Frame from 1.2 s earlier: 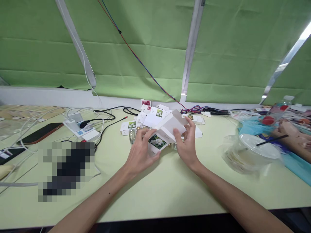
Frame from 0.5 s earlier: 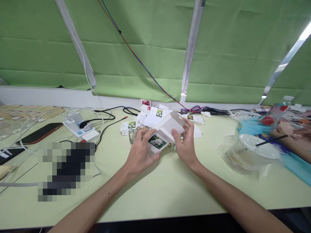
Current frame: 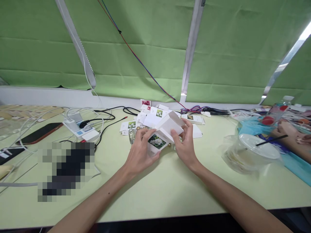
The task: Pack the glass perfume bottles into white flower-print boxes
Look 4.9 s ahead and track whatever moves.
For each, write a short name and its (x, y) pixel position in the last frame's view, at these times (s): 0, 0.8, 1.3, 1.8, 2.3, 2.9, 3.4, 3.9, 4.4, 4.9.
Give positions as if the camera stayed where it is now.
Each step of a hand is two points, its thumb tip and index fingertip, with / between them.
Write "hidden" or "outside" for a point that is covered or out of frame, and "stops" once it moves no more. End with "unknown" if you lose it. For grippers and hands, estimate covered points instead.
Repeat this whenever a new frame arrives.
right hand: (173, 130)/(180, 119) (172, 130)/(178, 119) (172, 130)/(177, 120) (177, 130)/(178, 121) (184, 126)/(179, 128) (179, 127)/(176, 131) (177, 128)/(175, 132) (175, 128)/(174, 131) (174, 128)/(173, 132) (173, 129)/(172, 133)

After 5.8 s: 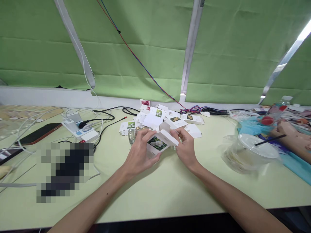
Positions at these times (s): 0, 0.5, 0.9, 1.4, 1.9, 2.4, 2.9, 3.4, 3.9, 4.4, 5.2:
right hand: (172, 130)/(171, 136) (171, 131)/(170, 137) (170, 131)/(170, 138) (170, 132)/(169, 138) (169, 133)/(168, 138) (167, 133)/(166, 139) (167, 134)/(165, 139) (168, 133)/(164, 137) (167, 133)/(164, 139) (166, 134)/(164, 141) (165, 135)/(163, 142)

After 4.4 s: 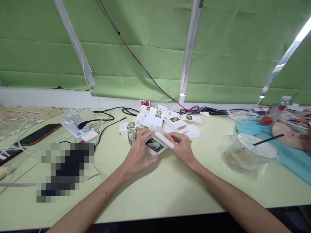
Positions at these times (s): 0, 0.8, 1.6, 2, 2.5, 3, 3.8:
right hand: (165, 134)/(163, 141) (165, 135)/(163, 142) (165, 135)/(162, 141) (165, 135)/(162, 140) (165, 135)/(161, 139) (165, 134)/(162, 140) (174, 130)/(163, 134)

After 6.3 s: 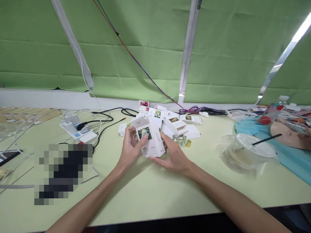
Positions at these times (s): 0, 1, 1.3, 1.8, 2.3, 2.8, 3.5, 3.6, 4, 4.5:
white box with white flower picture: (147, 137) (150, 134) (154, 136) (157, 135) (193, 113) (196, 119) (193, 121) (193, 121) (190, 118) (188, 118)
left hand: (147, 134)/(141, 127) (148, 135)/(140, 126) (150, 138)/(144, 125) (148, 141)/(141, 125) (154, 144)/(153, 134) (157, 149)/(159, 141) stops
right hand: (151, 158)/(155, 132) (150, 156)/(156, 129) (148, 159)/(157, 127) (154, 152)/(160, 125) (184, 123)/(197, 107) (190, 125)/(199, 114) (188, 127)/(197, 118) (190, 126)/(197, 118) (189, 122)/(194, 116) (188, 121)/(192, 118)

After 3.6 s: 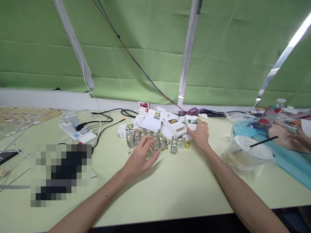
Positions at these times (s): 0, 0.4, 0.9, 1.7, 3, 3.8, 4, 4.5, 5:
white box with white flower picture: (192, 122) (189, 120) (187, 120) (183, 118) (179, 117) stops
white box with yellow flower picture: (174, 124) (174, 124) (174, 124) (174, 124) (174, 124) (173, 124) (173, 124) (174, 121) (172, 113)
right hand: (189, 128)/(197, 119) (188, 124)/(193, 118) (187, 123)/(192, 119) (188, 123)/(190, 120) (181, 128)/(183, 124) (184, 127)/(183, 124) (185, 127)/(183, 123) (188, 125)/(185, 122) (189, 122)/(186, 120)

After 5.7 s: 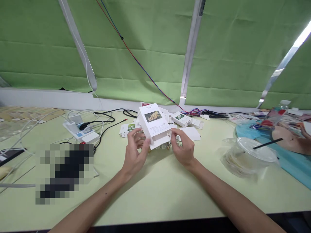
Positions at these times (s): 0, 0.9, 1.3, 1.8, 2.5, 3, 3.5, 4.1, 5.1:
white box with yellow flower picture: (155, 122) (155, 122) (159, 125) (161, 128) (169, 137) (166, 139) (161, 139) (156, 142) (157, 141)
left hand: (149, 139)/(142, 130) (154, 141)/(145, 129) (155, 146)/(147, 130) (155, 147)/(148, 131) (157, 154)/(154, 135) (155, 150)/(154, 135) (153, 149)/(153, 141) (157, 149)/(150, 152) (155, 148)/(151, 152)
right hand: (175, 135)/(170, 131) (172, 137)/(171, 132) (174, 137)/(174, 129) (177, 135)/(175, 127) (174, 139)/(174, 126) (165, 144)/(172, 131) (161, 145)/(169, 135) (159, 146)/(165, 140) (160, 145)/(167, 139)

